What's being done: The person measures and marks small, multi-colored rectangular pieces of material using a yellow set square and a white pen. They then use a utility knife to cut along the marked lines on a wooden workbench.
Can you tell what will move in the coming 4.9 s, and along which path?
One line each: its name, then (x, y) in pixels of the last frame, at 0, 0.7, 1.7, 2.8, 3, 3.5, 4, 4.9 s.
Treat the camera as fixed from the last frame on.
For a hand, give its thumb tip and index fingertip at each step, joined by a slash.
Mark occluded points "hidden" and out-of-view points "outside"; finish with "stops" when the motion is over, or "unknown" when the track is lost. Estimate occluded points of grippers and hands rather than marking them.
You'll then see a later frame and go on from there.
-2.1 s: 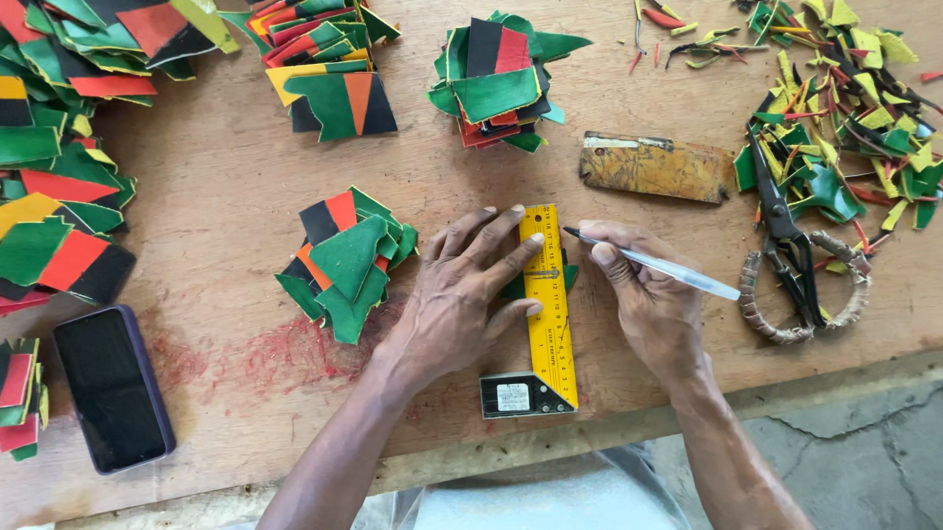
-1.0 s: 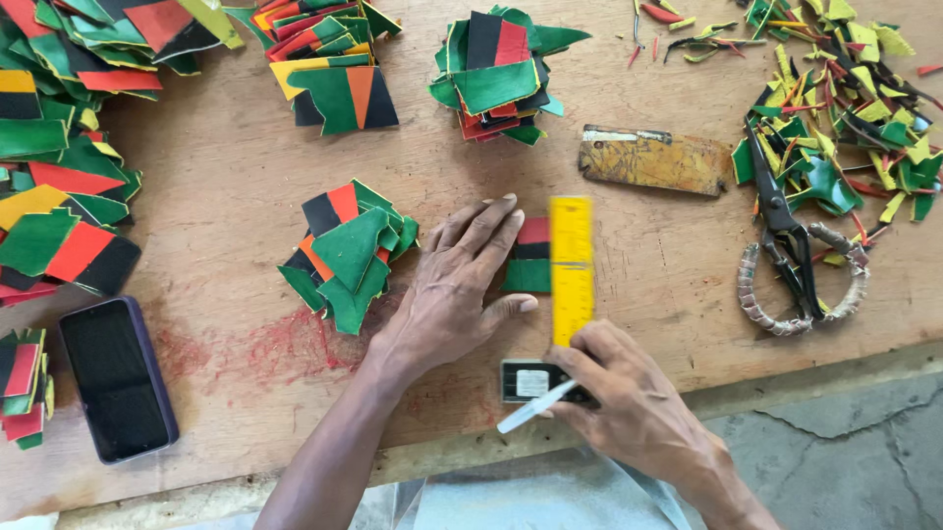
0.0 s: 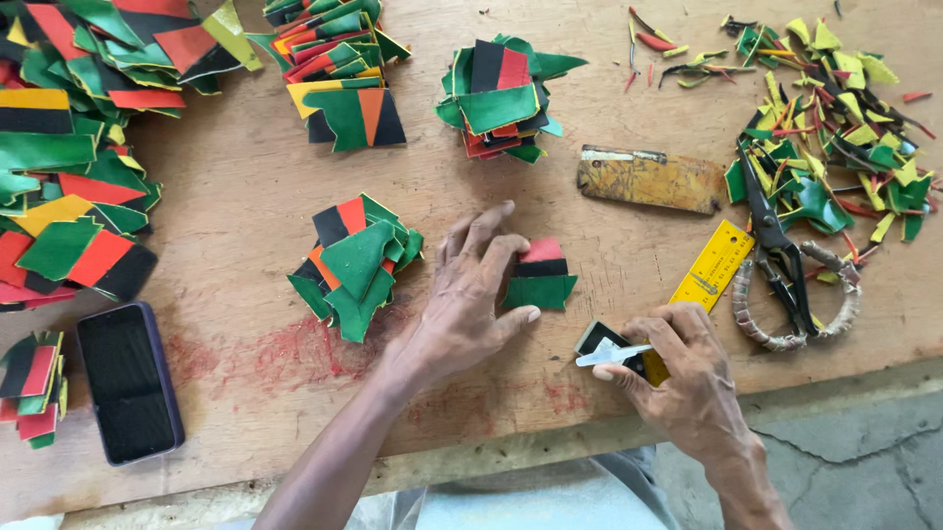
red, black and green striped piece: (539, 275) (552, 249) (516, 92) stops
green triangular piece with orange and black end: (352, 246) (352, 246) (376, 253) (434, 265) (512, 263) (533, 251) (531, 253) (536, 262)
left hand: (535, 318)/(526, 244) (557, 243)/(554, 203) (404, 286)/(349, 207) (422, 248)/(412, 232) (500, 257)/(491, 216) (528, 268)/(522, 219) (528, 273)/(525, 236) (520, 283)/(529, 245)
right hand: (596, 373)/(628, 329) (615, 359)/(627, 331) (611, 350)/(625, 326) (616, 351)/(624, 325) (615, 349)/(624, 324) (610, 344)/(627, 322) stops

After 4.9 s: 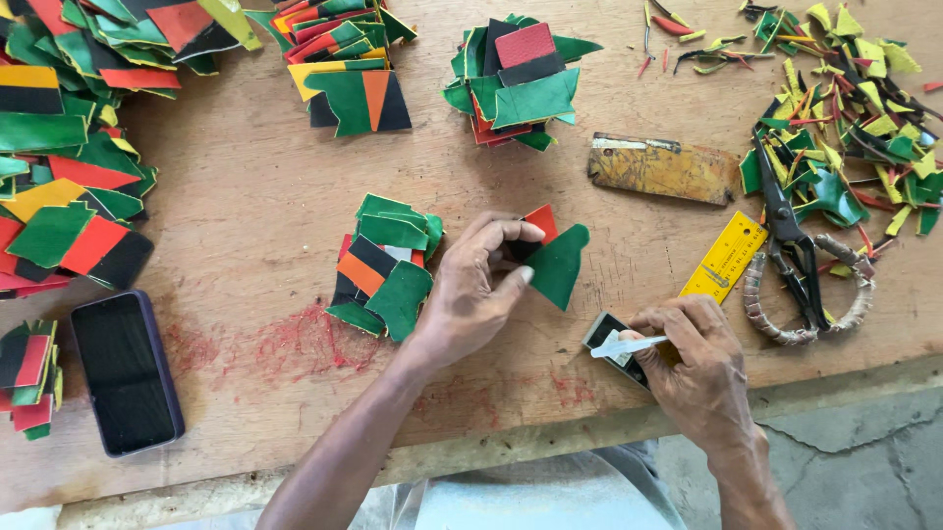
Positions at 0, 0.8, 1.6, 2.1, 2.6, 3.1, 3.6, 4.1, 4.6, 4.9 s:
yellow set square with black handle: (701, 291) (699, 297) (697, 308) (690, 314) (668, 315) (672, 312) (667, 315) (597, 307) (565, 312) (563, 311)
white pen: (637, 346) (636, 358) (642, 384) (638, 396) (614, 385) (621, 388) (620, 395) (563, 427) (531, 420) (540, 423)
green triangular piece with orange and black end: (547, 256) (535, 243) (565, 257) (568, 258) (579, 262) (583, 262) (548, 273) (557, 263) stops
left hand: (529, 277)/(540, 239) (507, 247)/(504, 189) (518, 259)/(514, 201) (533, 268)/(525, 202) (551, 292)/(558, 208) (540, 293)/(580, 211) (528, 322)/(547, 246) (535, 305)/(551, 250) (533, 314)/(545, 246) (532, 317)/(546, 241)
right hand: (626, 337)/(641, 320) (613, 372)/(637, 324) (628, 397)/(644, 337) (630, 405)/(643, 346) (608, 411)/(624, 345) (620, 404)/(632, 346) (621, 406)/(629, 349) (585, 414)/(571, 362) (556, 415)/(540, 366) (564, 421)/(538, 365)

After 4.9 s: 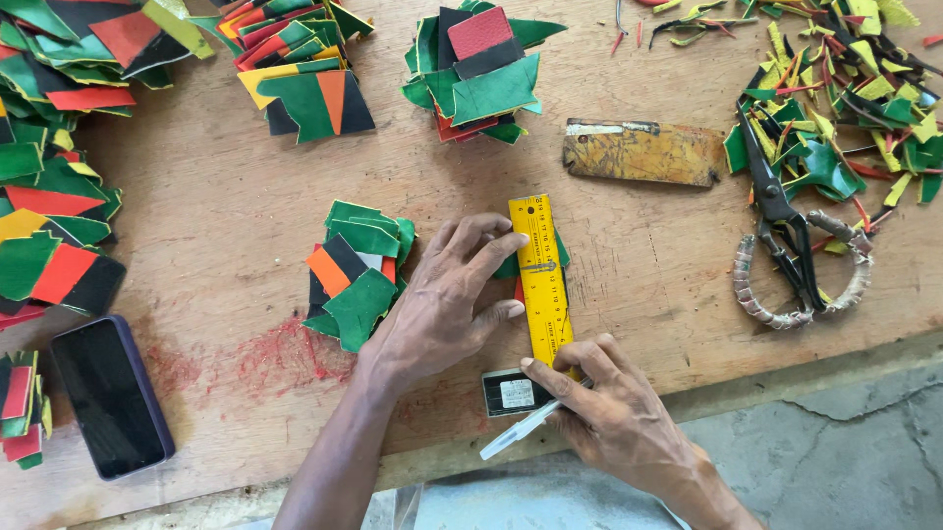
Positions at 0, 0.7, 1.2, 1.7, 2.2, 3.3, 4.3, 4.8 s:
white pen: (530, 423) (533, 424) (532, 424) (533, 423) (535, 423) (652, 266) (553, 413) (540, 416)
left hand: (514, 317)/(522, 238) (516, 314)/(525, 238) (516, 315)/(525, 238) (516, 315)/(525, 238) (515, 315)/(525, 241) (533, 316)/(529, 244) (530, 315)/(525, 237) (519, 297)/(504, 202)
right hand: (556, 417)/(525, 365) (559, 416)/(528, 365) (557, 415)/(528, 362) (556, 416)/(529, 362) (559, 416)/(528, 361) (590, 252)/(584, 239) (564, 416)/(548, 358) (560, 414)/(541, 353)

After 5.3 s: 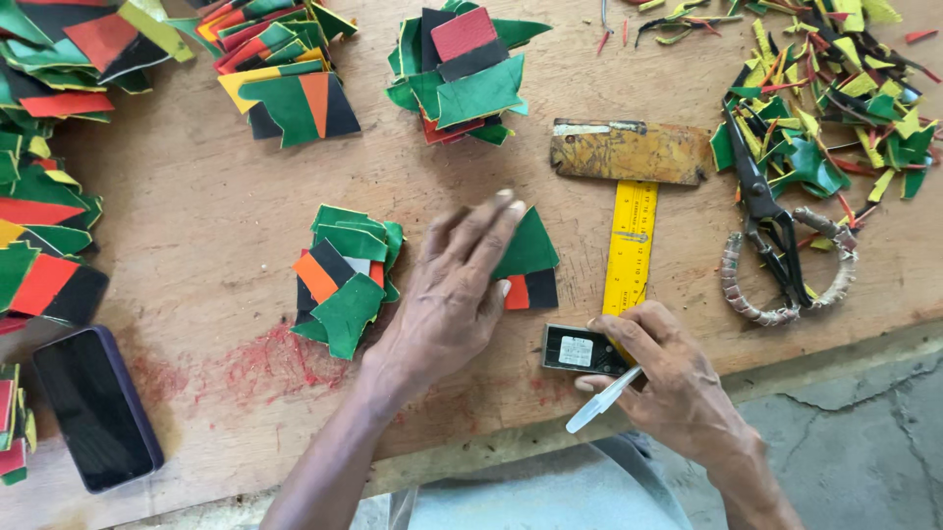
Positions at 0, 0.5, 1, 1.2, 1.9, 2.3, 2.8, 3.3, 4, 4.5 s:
yellow set square with black handle: (626, 269) (628, 265) (644, 266) (647, 269) (633, 291) (633, 291) (633, 291) (633, 291) (641, 315) (679, 272)
white pen: (610, 395) (604, 394) (618, 403) (618, 397) (604, 182) (599, 315) (602, 305) (601, 247) (624, 388) (653, 361)
green triangular piece with orange and black end: (525, 261) (501, 262) (529, 292) (535, 291) (507, 255) (498, 262) (513, 252) (534, 247) (538, 238) (549, 210)
rusty rectangular metal blade: (629, 152) (629, 152) (629, 152) (629, 152) (586, 182) (541, 242) (556, 232) (562, 225) (564, 224) (573, 191)
left hand: (500, 284)/(520, 203) (516, 277)/(499, 174) (513, 333)/(556, 225) (519, 341)/(564, 224) (517, 293)/(484, 176) (508, 328)/(490, 181) (508, 320)/(499, 187) (515, 283)/(512, 191) (537, 302)/(530, 224) (550, 273)/(538, 191)
right hand: (583, 384)/(598, 323) (581, 378)/(598, 320) (590, 384)/(610, 319) (598, 381)/(618, 322) (596, 220)/(608, 153) (588, 348)/(598, 259) (613, 313)/(614, 239) (597, 255)/(596, 195) (627, 440)/(623, 349) (648, 391)/(657, 325)

